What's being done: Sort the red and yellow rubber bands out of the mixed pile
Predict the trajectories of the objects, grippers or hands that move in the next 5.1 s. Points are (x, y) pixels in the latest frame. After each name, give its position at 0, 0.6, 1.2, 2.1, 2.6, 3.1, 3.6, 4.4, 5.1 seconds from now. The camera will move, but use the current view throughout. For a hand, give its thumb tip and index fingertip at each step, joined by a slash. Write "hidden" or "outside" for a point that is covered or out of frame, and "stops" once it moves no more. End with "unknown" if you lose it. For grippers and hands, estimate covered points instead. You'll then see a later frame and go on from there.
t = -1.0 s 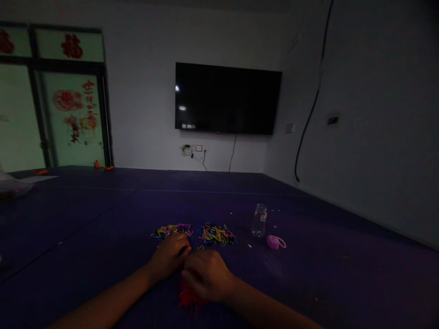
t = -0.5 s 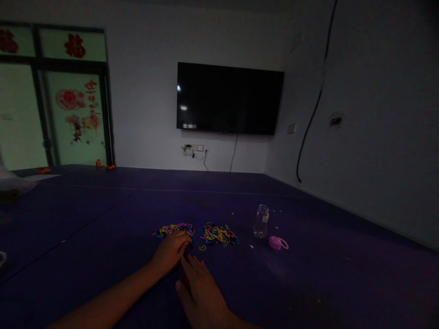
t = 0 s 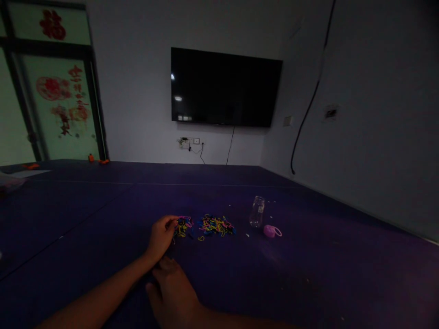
bunch of red rubber bands: hidden (164, 292) (147, 302) (154, 296) stops
yellow rubber band: (201, 239) (201, 239) (201, 239) (199, 239) (198, 249) (198, 260) (197, 279) (201, 278) (201, 278)
left hand: (176, 221)/(180, 220) (175, 219)/(178, 219) (174, 220)/(177, 221) (192, 242)/(196, 243) (193, 245)/(199, 249) (192, 239)/(194, 242) stops
right hand: (149, 288)/(142, 271) (168, 267)/(160, 265) outside/(121, 296) (206, 262)/(199, 243) (204, 262)/(198, 245) (200, 268)/(198, 273) (198, 296)/(208, 295) (215, 237)/(214, 243) (217, 239)/(214, 232)

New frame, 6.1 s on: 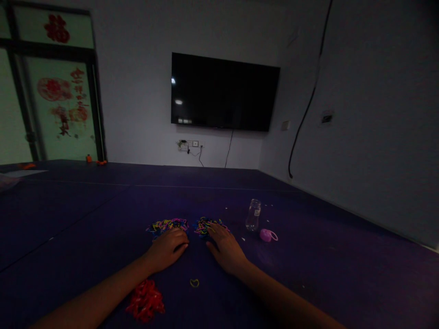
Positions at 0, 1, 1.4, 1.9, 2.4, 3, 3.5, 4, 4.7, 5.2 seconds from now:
right hand: (208, 244)/(206, 231) (207, 244)/(206, 231) (210, 242)/(207, 232) (206, 247)/(204, 237) (207, 247)/(204, 239) (207, 247)/(204, 240) (207, 247)/(205, 236) (213, 237)/(209, 229) (208, 244)/(205, 232) (206, 245)/(205, 234)

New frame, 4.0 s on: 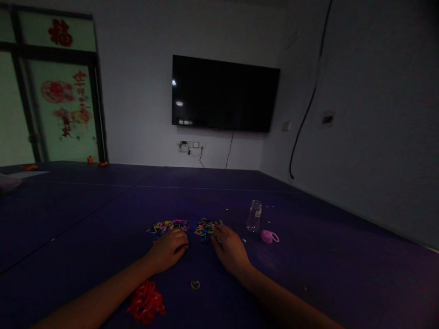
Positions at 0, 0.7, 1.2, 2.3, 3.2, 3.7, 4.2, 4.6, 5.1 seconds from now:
yellow rubber band: hidden hidden hidden (217, 233) (186, 280) (189, 281) (191, 283) stops
right hand: (214, 239)/(210, 230) (209, 245)/(206, 233) (206, 246)/(206, 235) (216, 234)/(213, 234) (196, 294)/(185, 289) (185, 318)/(187, 305) (187, 312)/(184, 301) (207, 246)/(203, 249) (217, 237)/(213, 236)

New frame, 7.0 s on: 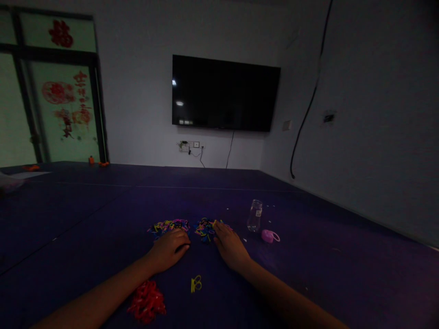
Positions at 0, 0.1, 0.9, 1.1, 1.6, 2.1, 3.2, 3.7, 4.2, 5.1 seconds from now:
yellow rubber band: hidden hidden hidden hidden hidden (202, 237) (200, 235) (197, 277) (196, 289) hidden
left hand: (187, 245)/(191, 248) (187, 246)/(191, 248) (187, 246)/(191, 247) (187, 246)/(191, 247) (187, 246)/(191, 248) (186, 246)/(197, 237) (187, 249)/(200, 243) (188, 248)/(194, 246) stops
right hand: (216, 239)/(211, 226) (216, 239)/(211, 226) (214, 240)/(207, 233) (213, 241)/(207, 232) (213, 240)/(208, 232) (207, 250)/(199, 244) (207, 248)/(199, 239) (203, 291)/(202, 295) (199, 298)/(201, 298) (190, 309)/(192, 300)

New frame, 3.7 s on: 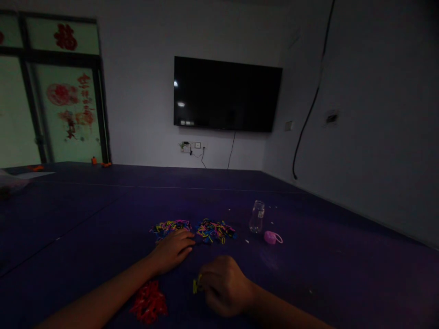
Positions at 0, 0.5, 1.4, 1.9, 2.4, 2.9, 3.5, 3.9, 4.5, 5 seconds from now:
yellow rubber band: (200, 278) (198, 290) hidden hidden (198, 292) stops
right hand: (205, 292)/(204, 296) (202, 299)/(203, 300) (192, 310)/(194, 302) (191, 311)/(196, 303) (212, 243)/(214, 251) (229, 229)/(225, 230) (223, 237)/(218, 237) (223, 237)/(217, 237) (223, 234)/(217, 231) (222, 238)/(217, 237)

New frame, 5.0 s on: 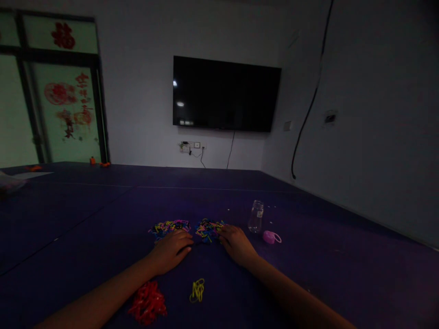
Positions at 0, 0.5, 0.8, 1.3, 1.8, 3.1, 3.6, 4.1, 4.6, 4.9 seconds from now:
right hand: (221, 238)/(216, 237) (222, 235)/(217, 238) (220, 237)/(216, 241) (220, 237)/(217, 241) (221, 237)/(216, 238) (221, 238)/(219, 244) (223, 237)/(223, 246) (222, 241)/(221, 248) stops

